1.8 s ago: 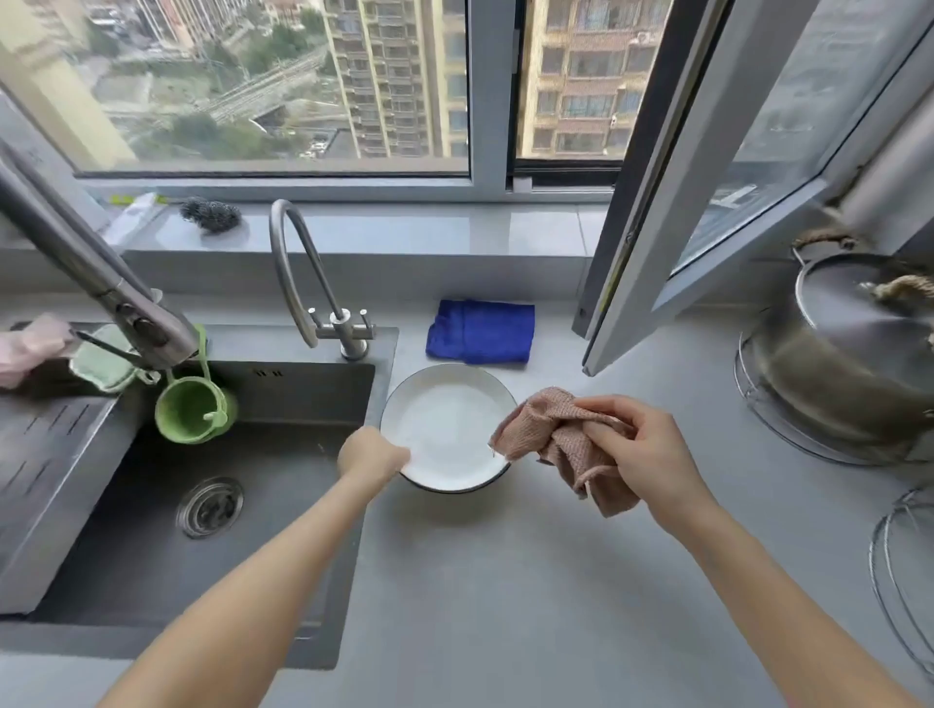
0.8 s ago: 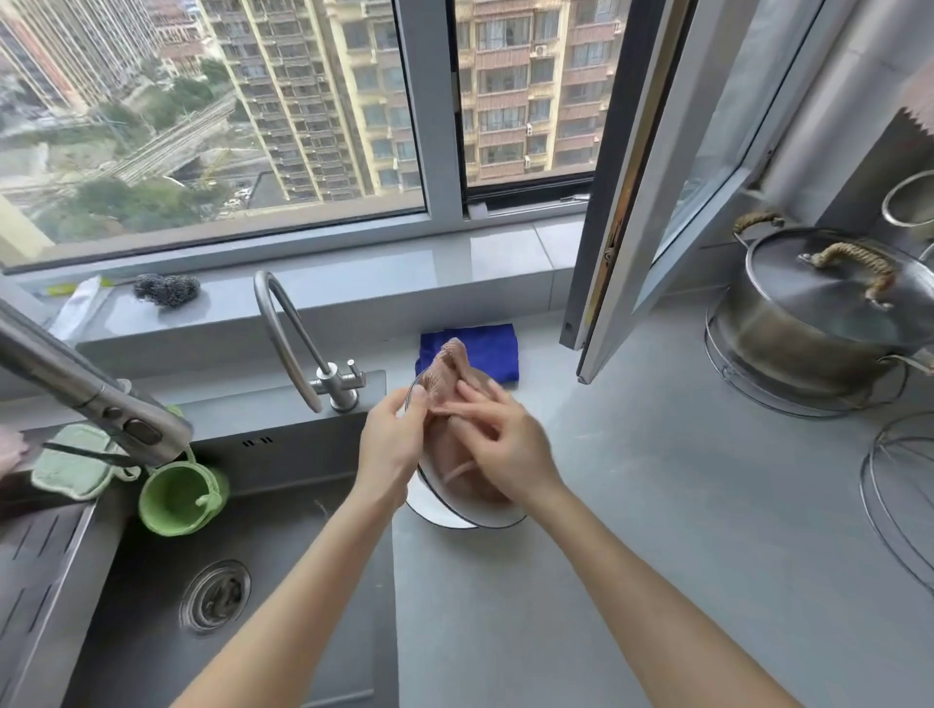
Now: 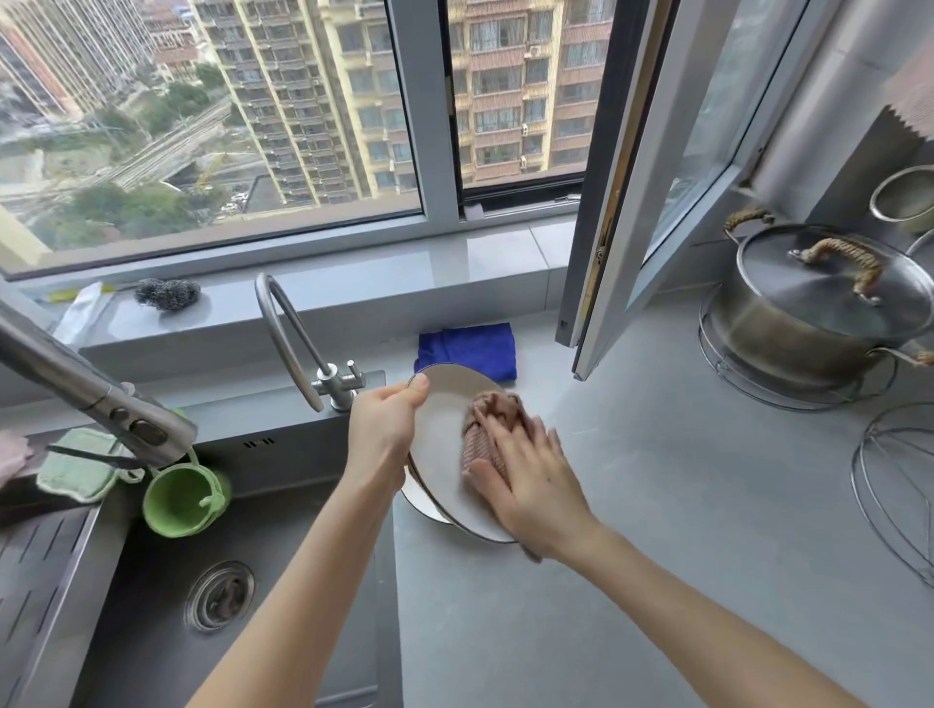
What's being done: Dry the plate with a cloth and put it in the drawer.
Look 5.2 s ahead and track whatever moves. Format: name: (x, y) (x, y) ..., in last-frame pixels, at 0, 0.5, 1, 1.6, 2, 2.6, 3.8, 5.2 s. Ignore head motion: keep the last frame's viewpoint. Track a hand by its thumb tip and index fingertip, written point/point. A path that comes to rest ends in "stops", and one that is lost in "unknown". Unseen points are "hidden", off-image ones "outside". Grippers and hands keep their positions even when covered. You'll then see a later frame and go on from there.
white plate with dark rim: (464, 453) (462, 425) (498, 454) (513, 452) (562, 602) outside hidden hidden
dusty pink dishcloth: (493, 435) (583, 436) (588, 455) (542, 544) (687, 669) outside hidden hidden
left hand: (429, 374)/(444, 390) (398, 369)/(411, 379) (473, 351)/(484, 381) (441, 433)/(450, 394) (553, 467)/(533, 494) outside unknown
right hand: (475, 457)/(482, 405) (599, 421)/(583, 415) (512, 390)/(526, 319) (546, 472)/(549, 466) (628, 545)/(627, 512) outside unknown

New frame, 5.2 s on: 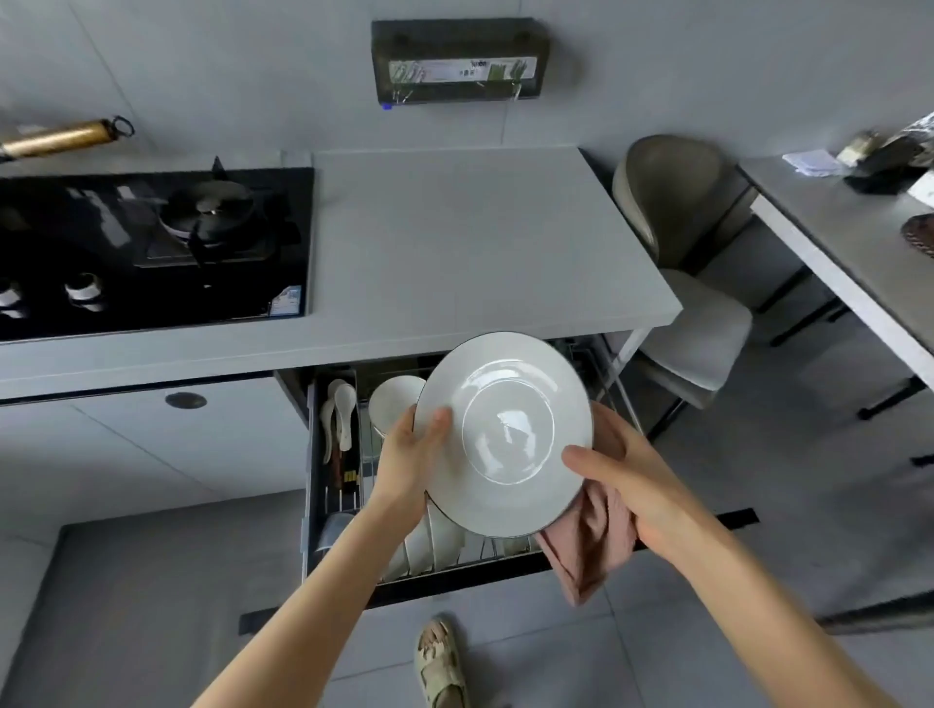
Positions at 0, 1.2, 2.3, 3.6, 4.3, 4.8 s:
white plate with dark rim: (504, 434) (611, 387) (573, 393) hidden hidden hidden
dusty pink dishcloth: (588, 526) (671, 386) (597, 404) outside hidden hidden
left hand: (447, 406)/(450, 398) (514, 397)/(518, 394) (506, 419)/(511, 418) outside unknown
right hand: (550, 462)/(553, 400) (629, 366)/(624, 349) (575, 381)/(576, 365) outside unknown

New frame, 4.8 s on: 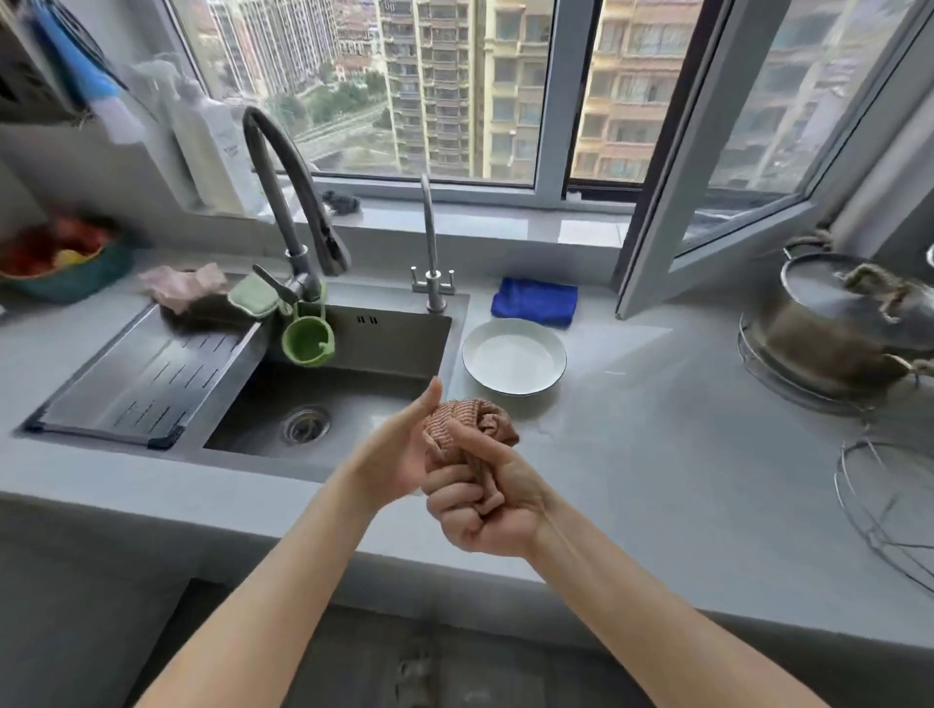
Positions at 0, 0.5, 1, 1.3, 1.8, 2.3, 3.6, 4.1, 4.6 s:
white plate with dark rim: (514, 356) (514, 356) (514, 356) (514, 356) (514, 356) (510, 357) (370, 354) (375, 376) (377, 319)
dusty pink dishcloth: (470, 438) (359, 361) (374, 369) (376, 363) (418, 359) (580, 351) (353, 318) (373, 327) (425, 342)
left hand: (456, 380)/(501, 423) (392, 313)/(374, 347) (390, 350)/(384, 354) (401, 343)/(389, 346) (412, 335)/(424, 338) (481, 377)/(482, 373) (330, 317)/(346, 338) (361, 308)/(371, 341) (342, 289)/(354, 305)

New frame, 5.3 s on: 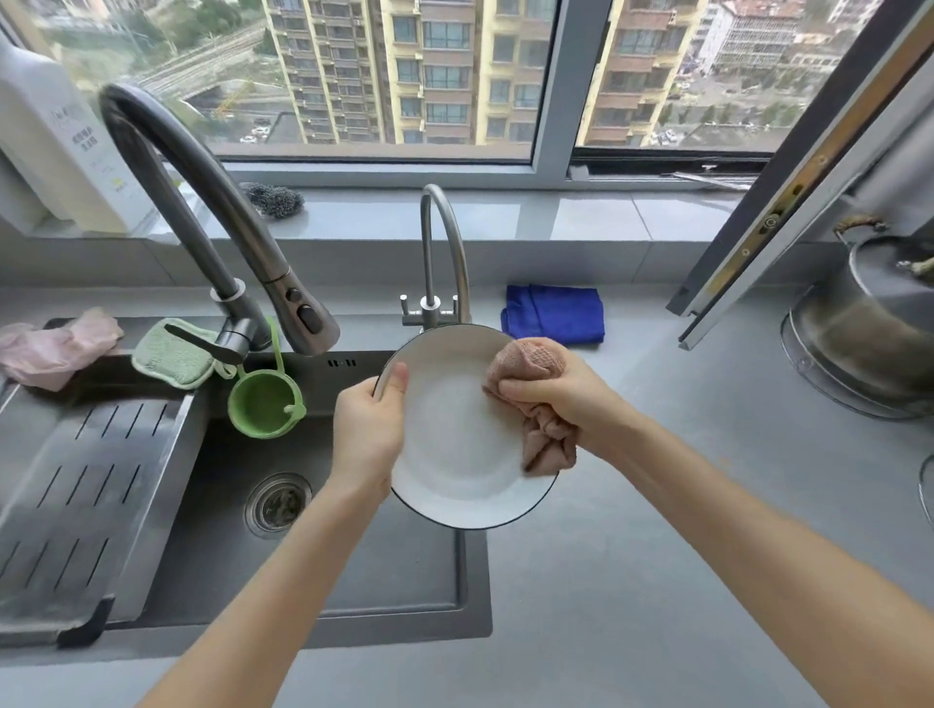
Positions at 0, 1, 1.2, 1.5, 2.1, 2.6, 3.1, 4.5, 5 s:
white plate with dark rim: (467, 426) (577, 404) (588, 380) (607, 455) (789, 489) (924, 697) outside hidden hidden
dusty pink dishcloth: (536, 401) (657, 403) (631, 436) (695, 470) (837, 548) outside hidden hidden hidden
left hand: (403, 359)/(411, 385) (539, 321)/(522, 360) (505, 360)/(531, 379) (559, 374)/(574, 368) (663, 438)/(694, 455) (764, 554)/(819, 595) outside unknown
right hand: (499, 393)/(499, 361) (623, 381)/(639, 356) (616, 400)/(617, 406) (653, 446)/(686, 416) (827, 511)/(894, 495) outside/(810, 610) unknown

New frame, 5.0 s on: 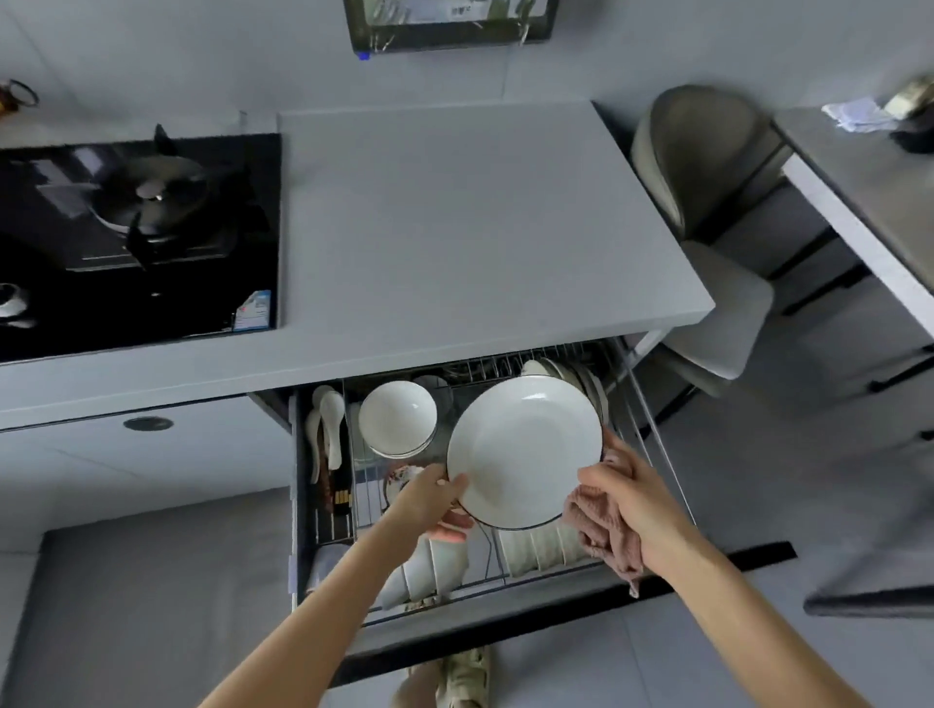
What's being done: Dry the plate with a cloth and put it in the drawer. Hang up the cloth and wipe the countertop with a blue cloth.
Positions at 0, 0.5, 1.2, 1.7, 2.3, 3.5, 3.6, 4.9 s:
white plate with dark rim: (524, 451) (652, 437) (639, 418) (608, 394) (603, 395) hidden hidden hidden
dusty pink dishcloth: (606, 523) (730, 479) (688, 428) (677, 405) (630, 415) (616, 398) (606, 391) (237, 343)
left hand: (468, 473)/(467, 479) (469, 430)/(474, 431) (500, 446)/(502, 451) (506, 453)/(508, 461) (511, 451)/(511, 458) (506, 441)/(506, 449) (504, 434)/(505, 442) (139, 432)/(121, 450)
right hand: (575, 481)/(568, 422) (698, 441)/(678, 408) (668, 402)/(650, 382) (625, 386)/(615, 365) (606, 393)/(598, 361) (586, 377)/(596, 338) (578, 372)/(582, 334) (202, 279)/(195, 259)

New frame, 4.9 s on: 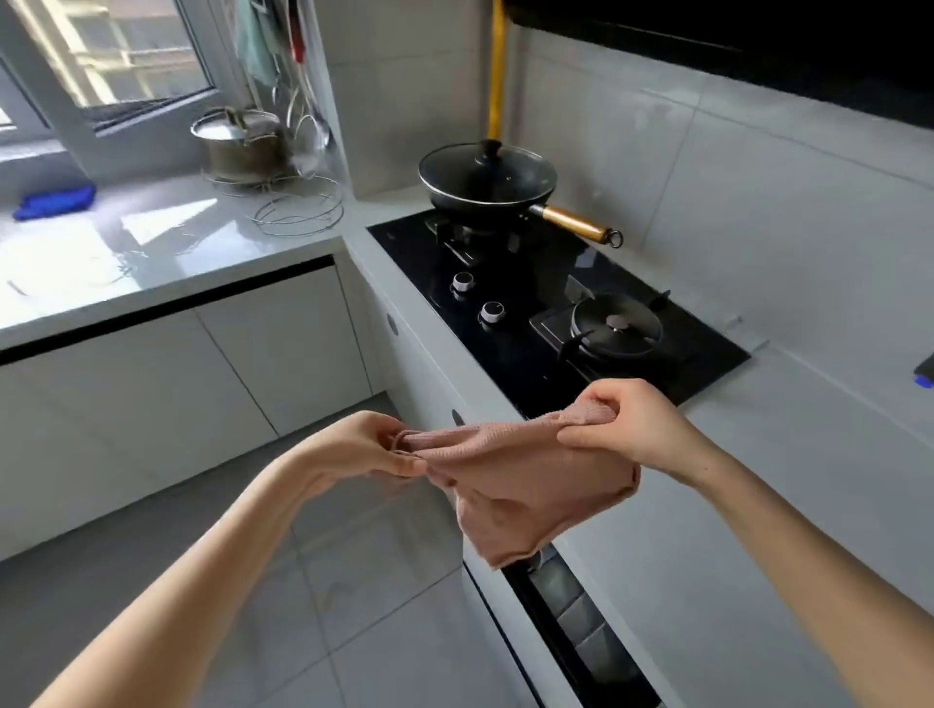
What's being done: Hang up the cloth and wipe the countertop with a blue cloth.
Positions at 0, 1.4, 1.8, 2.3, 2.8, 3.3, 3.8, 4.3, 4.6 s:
dusty pink dishcloth: (528, 479) outside outside outside outside outside stops
blue cloth: (54, 201) (54, 201) (54, 201) (54, 201) (54, 201) (54, 201) (59, 202) (33, 205) (129, 204)
left hand: (430, 472)/(417, 461) outside outside outside outside outside outside outside outside
right hand: (556, 438)/(568, 423) outside outside outside outside (0, 163)/(5, 159) (64, 206)/(52, 204) (44, 194)/(32, 191) (124, 192)/(126, 189)

